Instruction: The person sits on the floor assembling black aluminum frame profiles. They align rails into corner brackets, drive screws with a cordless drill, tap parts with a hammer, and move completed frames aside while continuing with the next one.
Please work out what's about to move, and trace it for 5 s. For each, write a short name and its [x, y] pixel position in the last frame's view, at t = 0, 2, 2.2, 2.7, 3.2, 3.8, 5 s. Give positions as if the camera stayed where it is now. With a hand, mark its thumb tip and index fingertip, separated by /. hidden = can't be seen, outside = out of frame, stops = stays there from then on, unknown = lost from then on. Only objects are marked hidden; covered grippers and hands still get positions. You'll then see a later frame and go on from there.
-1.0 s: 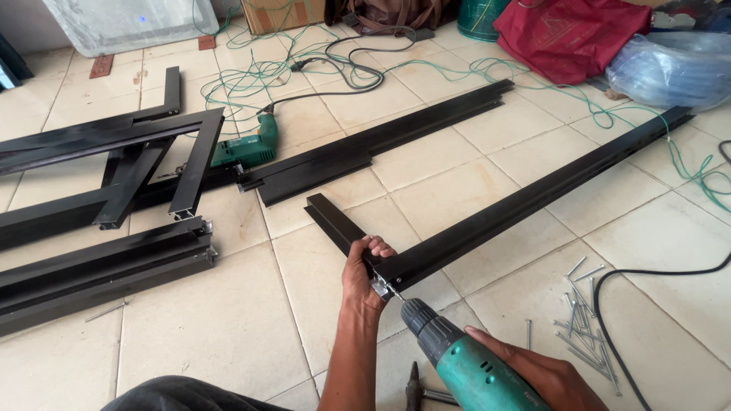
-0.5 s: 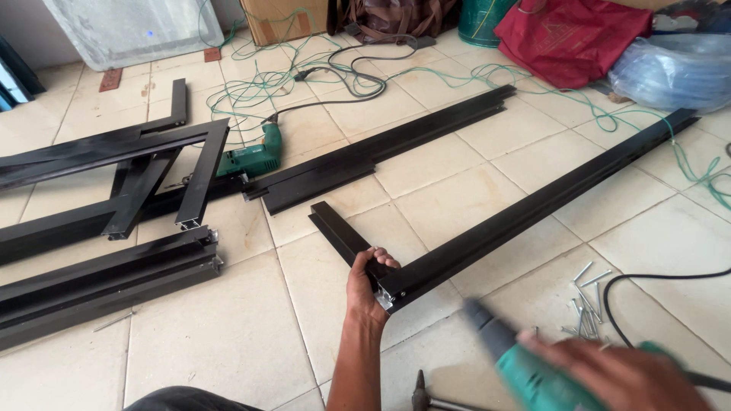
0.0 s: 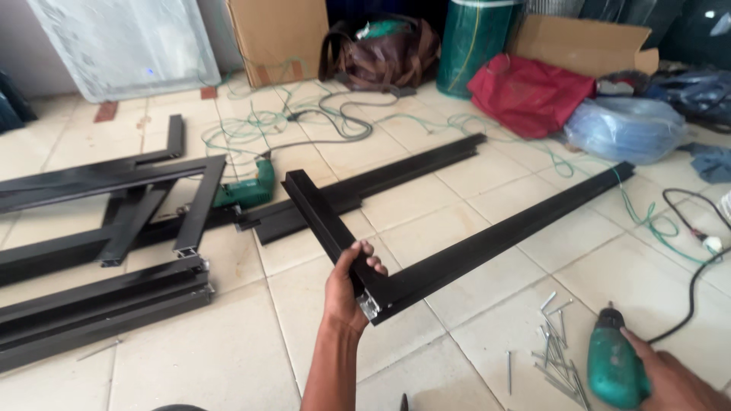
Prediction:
green power drill with black chuck: [613, 363] [592, 346] stops
long black L-shaped aluminum frame: [508, 234] [442, 207] [410, 248] [357, 285] [488, 282] [545, 275] [521, 293]
left hand: [357, 244]/[363, 246] [274, 281]/[269, 263] [229, 305]/[223, 291] [216, 326]/[212, 317] [389, 329]/[395, 298] [409, 375]/[383, 353] [337, 397]/[344, 380]
right hand: [641, 401]/[622, 321] [611, 157]/[609, 163] [564, 197]/[562, 203] [512, 255]/[508, 261] [456, 316]/[438, 323] [521, 296]/[521, 304] [421, 340]/[416, 346]

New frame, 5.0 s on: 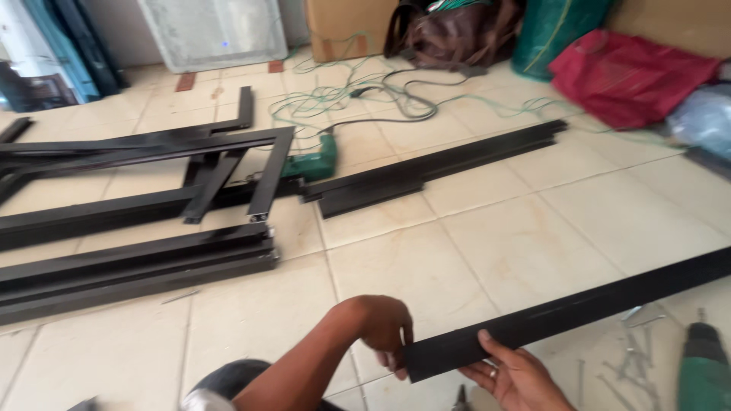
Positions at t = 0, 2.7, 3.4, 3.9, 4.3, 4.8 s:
long black L-shaped aluminum frame: [611, 299] [587, 289] [612, 297] [574, 321] [549, 316] [557, 311]
short black aluminum profile: [372, 198] [376, 198] [373, 250] [369, 326] [381, 314] [390, 312]
left hand: [395, 376]/[400, 360] [344, 222]/[328, 193] [338, 283]/[331, 280] [364, 326]/[341, 316] [382, 327]/[367, 300] [376, 287]/[374, 296]
right hand: [484, 333]/[477, 338] [480, 375]/[472, 384] [470, 362]/[464, 373] [467, 353]/[464, 355] [475, 361]/[470, 366] [473, 362]/[468, 369]

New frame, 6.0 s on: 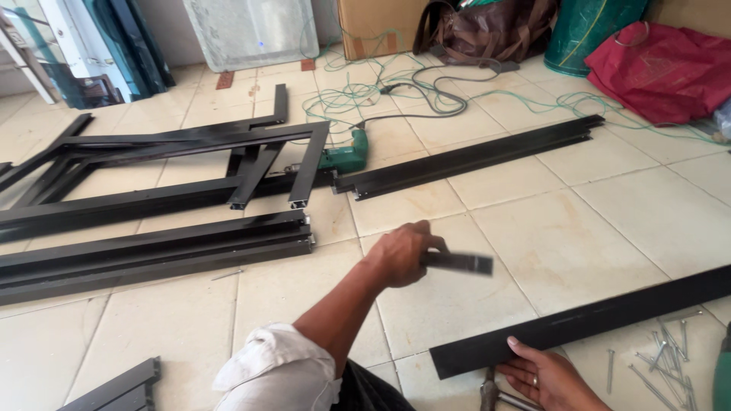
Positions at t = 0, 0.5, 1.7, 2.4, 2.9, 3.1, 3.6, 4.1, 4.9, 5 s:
long black L-shaped aluminum frame: [617, 311] [601, 310] [601, 310] [533, 301] [578, 286] [598, 283] [631, 273] [653, 296] [635, 323] [613, 343]
short black aluminum profile: [451, 261] [444, 284] [439, 252] [433, 236] [408, 233] [410, 235] [414, 255] [417, 263] [328, 267] [287, 251]
left hand: [421, 263]/[444, 255] [436, 271]/[454, 267] [449, 244]/[446, 253] [439, 239]/[436, 241] [426, 251]/[428, 251] [432, 261]/[420, 249] [432, 273]/[433, 281] [446, 298]/[439, 305] [350, 297]/[349, 309] [306, 298]/[311, 300]
right hand: [511, 340]/[511, 354] [525, 350]/[532, 369] [462, 375]/[470, 318] [445, 351]/[435, 308] [473, 324]/[472, 283] [472, 324]/[470, 285] [463, 330]/[462, 297] [600, 307]/[608, 307] [537, 314]/[522, 301] [513, 321]/[505, 310]

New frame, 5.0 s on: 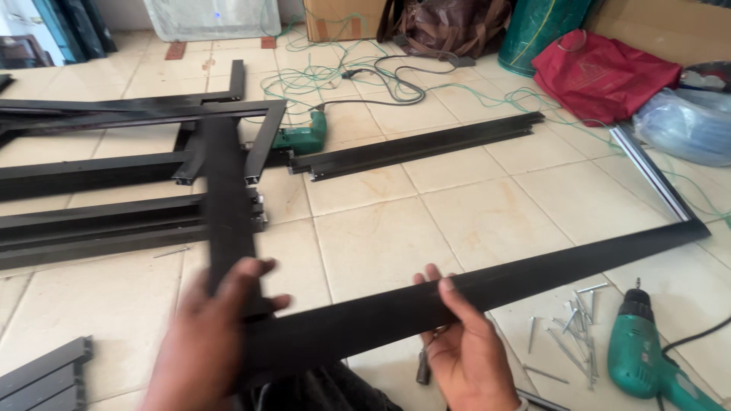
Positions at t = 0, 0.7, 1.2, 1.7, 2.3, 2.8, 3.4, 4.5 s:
long black L-shaped aluminum frame: [514, 281] [597, 234] [588, 257] [544, 252] [541, 255] [575, 244] [573, 246] [569, 248]
short black aluminum profile: [231, 217] [358, 222] [394, 241] [349, 241] [362, 245] stops
long silver screw: hidden hidden hidden hidden hidden [421, 343] [406, 345] [412, 338]
left hand: [248, 263]/[255, 269] [391, 270]/[381, 267] [411, 267]/[405, 269] [373, 260]/[377, 263] [378, 267]/[386, 266] stops
right hand: [449, 287]/[445, 280] [539, 252]/[524, 252] [536, 268]/[518, 271] [551, 326]/[556, 318] [529, 321]/[536, 319] [435, 361]/[435, 356] [413, 364]/[410, 357] [421, 356]/[416, 348]

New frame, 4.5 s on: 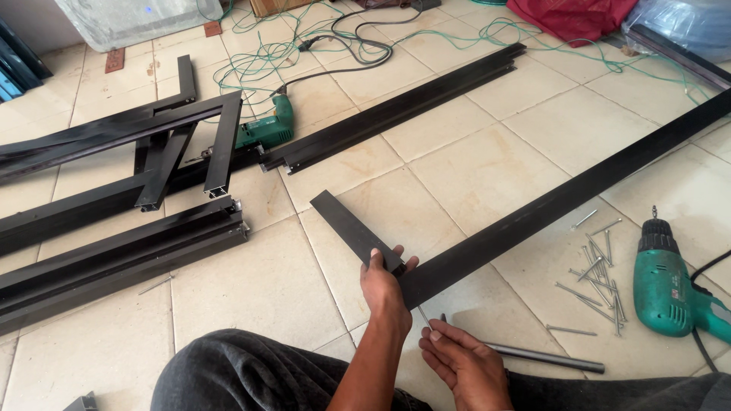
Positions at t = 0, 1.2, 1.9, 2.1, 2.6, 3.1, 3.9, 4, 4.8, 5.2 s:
long black L-shaped aluminum frame: [577, 192] [576, 184] [516, 176] [498, 177] [505, 185] [508, 186] [589, 202] [580, 208] [585, 193] [590, 194]
short black aluminum profile: [355, 233] [361, 226] [333, 207] [329, 207] [335, 211] [338, 212] [378, 221] [378, 227] [365, 224] [367, 223]
long silver screw: [425, 317] [425, 305] [421, 287] [421, 284] [417, 288] [422, 289] [446, 319] [455, 321] [453, 324] [450, 325]
left hand: [374, 253]/[381, 251] [374, 242]/[388, 238] [328, 210]/[349, 207] [318, 212]/[338, 207] [331, 217]/[350, 215] [335, 219]/[357, 217] [400, 255]/[398, 253] [399, 256]/[401, 253] stops
right hand: [437, 334]/[431, 326] [443, 322]/[437, 315] [435, 306]/[422, 300] [434, 303]/[421, 299] [428, 306]/[417, 301] [432, 304]/[422, 298] [448, 331]/[450, 320] [453, 331]/[460, 323] stops

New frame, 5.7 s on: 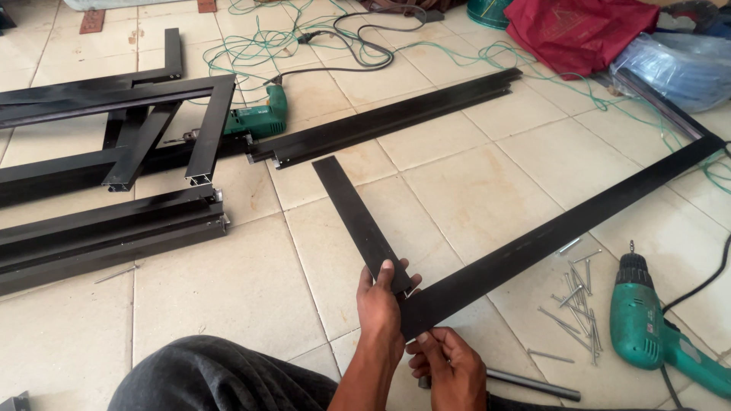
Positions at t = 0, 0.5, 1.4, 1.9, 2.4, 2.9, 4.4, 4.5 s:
green power drill with black chuck: [637, 324] [637, 324] [637, 324] [637, 324] [637, 324] [637, 324] [443, 390] [445, 386]
long black L-shaped aluminum frame: [571, 225] [573, 223] [578, 221] [579, 220] [579, 220] [586, 220] [550, 219] [548, 216]
short black aluminum profile: [359, 223] [364, 222] [352, 218] [353, 225] [357, 220] [353, 222] [342, 202] [342, 201]
long silver screw: [423, 336] [424, 338] [420, 330] [415, 333] [420, 331] [422, 333] [399, 303] [398, 301]
left hand: [387, 263]/[392, 260] [392, 266]/[391, 262] [384, 266]/[384, 260] [383, 267]/[382, 262] [381, 249]/[397, 256] [383, 256]/[395, 260] [366, 226]/[379, 236] [365, 225]/[378, 236]
right hand: [425, 333]/[416, 342] [413, 340]/[418, 331] [421, 326]/[406, 348] [422, 333]/[409, 345] [425, 326]/[411, 340] [430, 329]/[419, 348] [485, 407]/[473, 371] [486, 408]/[472, 374]

